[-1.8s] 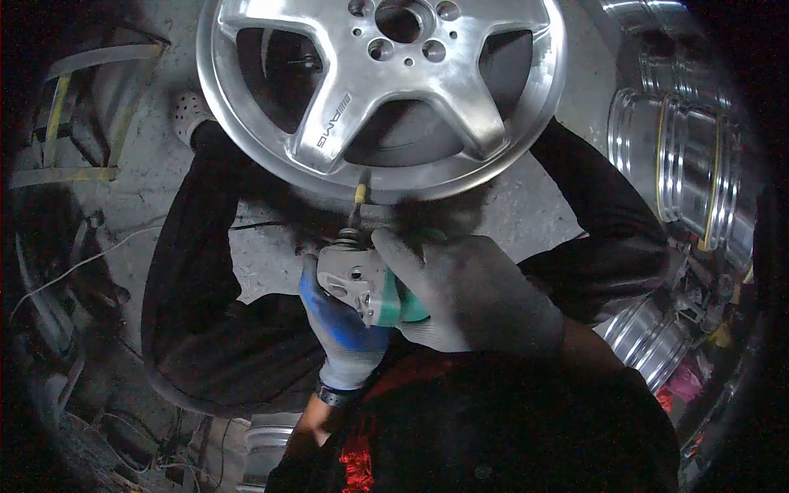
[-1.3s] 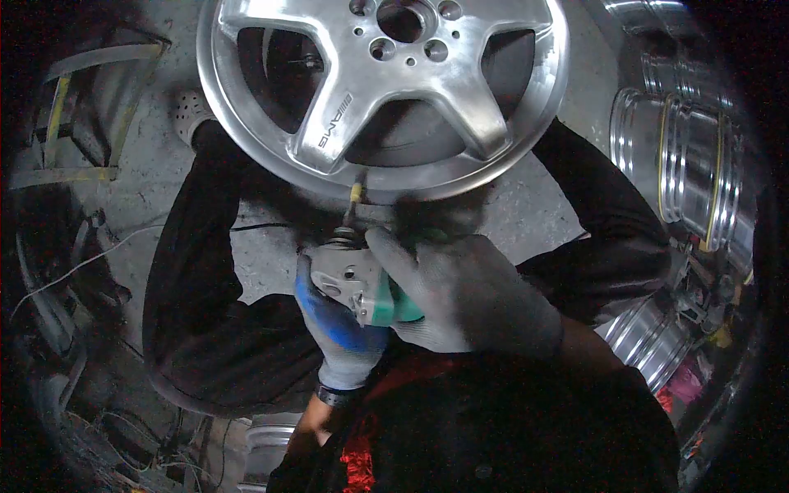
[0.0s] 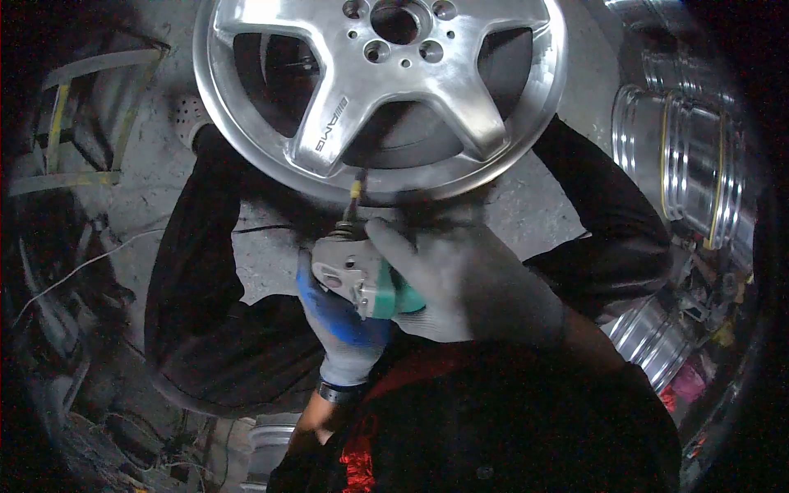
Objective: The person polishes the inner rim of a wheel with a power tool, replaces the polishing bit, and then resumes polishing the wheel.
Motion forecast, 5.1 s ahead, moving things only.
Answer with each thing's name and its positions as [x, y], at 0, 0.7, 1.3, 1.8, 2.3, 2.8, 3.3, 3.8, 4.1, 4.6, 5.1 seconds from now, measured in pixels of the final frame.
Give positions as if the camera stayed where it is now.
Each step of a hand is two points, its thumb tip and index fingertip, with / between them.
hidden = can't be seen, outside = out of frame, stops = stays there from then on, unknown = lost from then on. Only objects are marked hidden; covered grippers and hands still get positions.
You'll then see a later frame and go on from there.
green and grey angle grinder with polishing bit: [374, 280] [384, 289] [367, 295] [358, 294] [365, 296] [355, 298] [370, 304] [373, 305] [389, 308] [377, 305] [345, 306]
left hand: [370, 271]/[323, 237] [329, 270]/[342, 240] [330, 278]/[321, 249] [302, 278]/[315, 248] [352, 278]/[316, 254] [299, 286]/[310, 249] [340, 290]/[326, 255] [313, 285]/[333, 255] [374, 289]/[347, 261] [347, 284]/[326, 256] [289, 293]/[299, 257]
right hand: [401, 304]/[383, 227] [412, 311]/[390, 233] [402, 312]/[380, 238] [394, 310]/[371, 235] [400, 314]/[375, 234] [390, 314]/[364, 240] [408, 320]/[386, 245] [409, 327]/[384, 250] [415, 326]/[401, 249] [415, 327]/[387, 255] [387, 304]/[358, 241]

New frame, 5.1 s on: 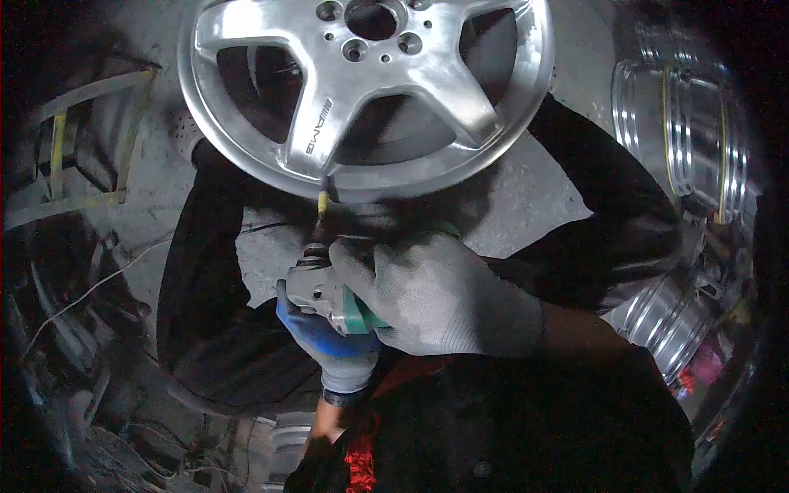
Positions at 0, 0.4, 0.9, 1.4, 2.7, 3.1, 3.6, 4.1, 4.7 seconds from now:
green and grey angle grinder with polishing bit: [344, 303] [359, 300] [351, 295] [354, 297] [389, 300] [360, 302] [393, 301] [397, 303] [402, 300]
left hand: [291, 294]/[299, 258] [345, 280]/[317, 257] [289, 289]/[304, 253] [287, 286]/[306, 251] [386, 287]/[348, 253] [360, 288]/[304, 266] [336, 276]/[366, 254] [419, 297]/[364, 263] [418, 292]/[361, 258]
right hand: [383, 299]/[349, 239] [400, 306]/[368, 242] [391, 301]/[355, 234] [390, 304]/[359, 235] [419, 313]/[399, 243] [394, 301]/[366, 242] [427, 316]/[403, 246] [435, 323]/[409, 250] [439, 321]/[413, 246]

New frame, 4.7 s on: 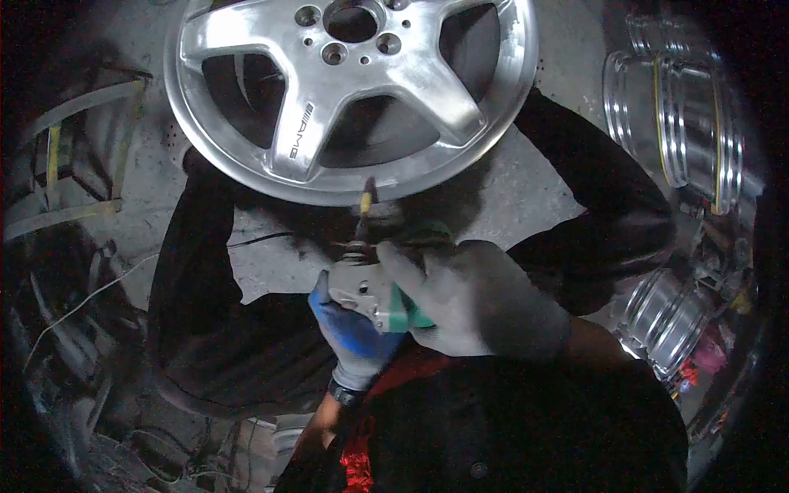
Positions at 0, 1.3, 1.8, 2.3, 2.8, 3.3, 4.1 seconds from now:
green and grey angle grinder with polishing bit: [387, 301] [413, 290] [370, 295] [349, 295] [352, 294] [364, 283] [397, 268]
left hand: [404, 293]/[347, 260] [368, 270]/[375, 248] [336, 284]/[318, 259] [342, 279]/[308, 254] [361, 282]/[306, 259] [351, 277]/[328, 251] [360, 268]/[324, 249]
right hand: [425, 321]/[395, 246] [444, 312]/[420, 237] [406, 303]/[371, 239] [386, 288]/[350, 226] [394, 298]/[357, 234] [406, 290]/[367, 224] [426, 274]/[393, 200]

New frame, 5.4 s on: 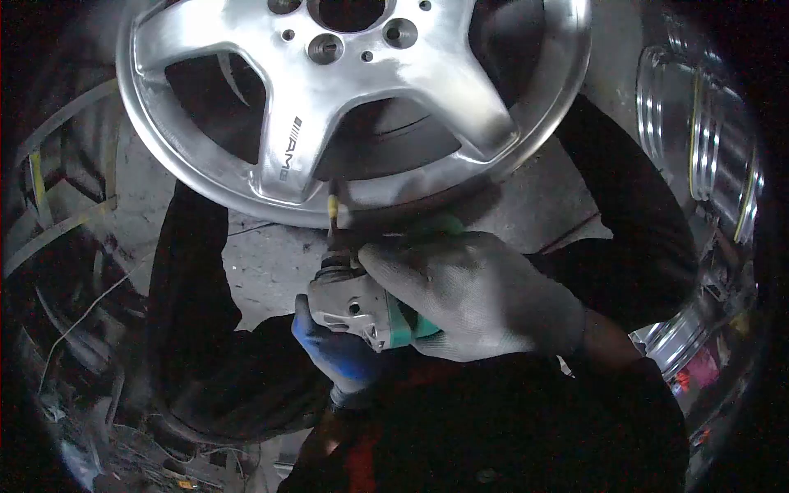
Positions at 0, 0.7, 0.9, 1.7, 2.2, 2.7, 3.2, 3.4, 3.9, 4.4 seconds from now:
green and grey angle grinder with polishing bit: [383, 312] [434, 316] [436, 318] [416, 321] [412, 322] [412, 316] [407, 310] [403, 308] [380, 316] [418, 307]
left hand: [320, 294]/[332, 278] [349, 292]/[394, 267] [343, 294]/[387, 266] [327, 290]/[371, 269] [333, 292]/[373, 270] [329, 279]/[370, 258] [401, 295]/[353, 250] [388, 292]/[349, 248] [326, 293]/[338, 252] [387, 284]/[372, 254]
right hand: [416, 321]/[377, 241] [455, 325]/[435, 262] [455, 329]/[437, 266] [440, 343]/[411, 265] [432, 334]/[417, 264] [443, 337]/[426, 261] [432, 326]/[419, 255] [427, 331]/[412, 259] [418, 332]/[394, 263] [441, 331]/[427, 252]

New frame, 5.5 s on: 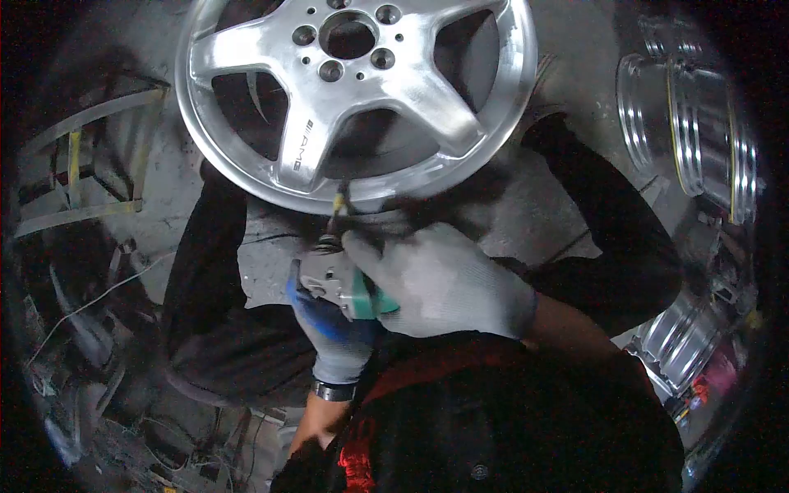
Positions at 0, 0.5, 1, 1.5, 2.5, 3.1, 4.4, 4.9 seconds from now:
green and grey angle grinder with polishing bit: [353, 287] [339, 296] [358, 299] [388, 302] [382, 307] [343, 306] [337, 294] [347, 274]
left hand: [303, 266]/[325, 241] [290, 274]/[319, 246] [305, 275]/[334, 253] [367, 288]/[370, 258] [333, 280]/[362, 260] [303, 284]/[320, 261] [277, 279]/[301, 250] [287, 252]/[315, 229]
right hand: [393, 301]/[366, 234] [378, 304]/[350, 242] [391, 318]/[365, 248] [415, 320]/[393, 254] [418, 326]/[397, 259] [383, 319]/[352, 258] [369, 307]/[341, 240] [378, 290]/[355, 223]

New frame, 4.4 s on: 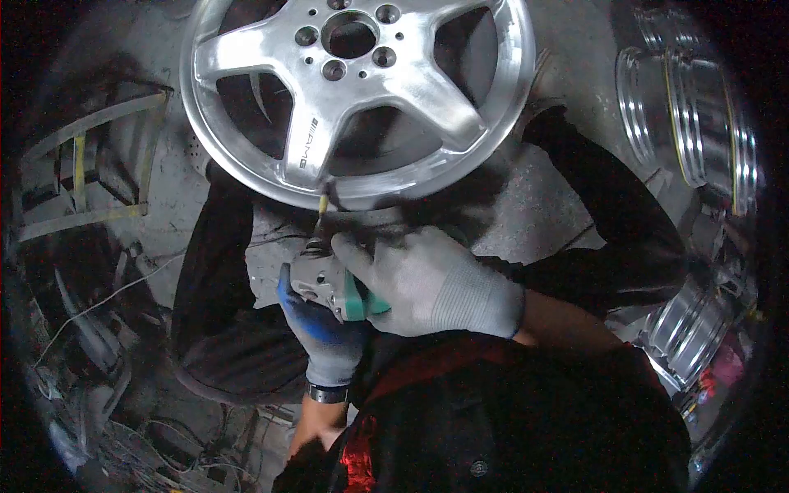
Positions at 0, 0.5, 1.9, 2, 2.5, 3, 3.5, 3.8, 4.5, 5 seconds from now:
green and grey angle grinder with polishing bit: [344, 288] [354, 268] [368, 260] [358, 263] [356, 260] [353, 270] [345, 282] [360, 283] [347, 283] [359, 279]
left hand: [285, 275]/[308, 245] [294, 248]/[322, 225] [306, 247]/[330, 216] [326, 248]/[325, 220] [359, 248]/[323, 222] [293, 255]/[320, 224] [291, 266]/[315, 238] [302, 270]/[326, 244] [297, 272]/[314, 244] [299, 262]/[323, 237]
right hand: [376, 301]/[348, 234] [385, 282]/[361, 217] [395, 277]/[374, 199] [385, 275]/[362, 198] [383, 275]/[359, 196] [380, 288]/[359, 212] [375, 299]/[349, 225] [383, 304]/[359, 231] [371, 306]/[343, 228] [383, 301]/[357, 223]

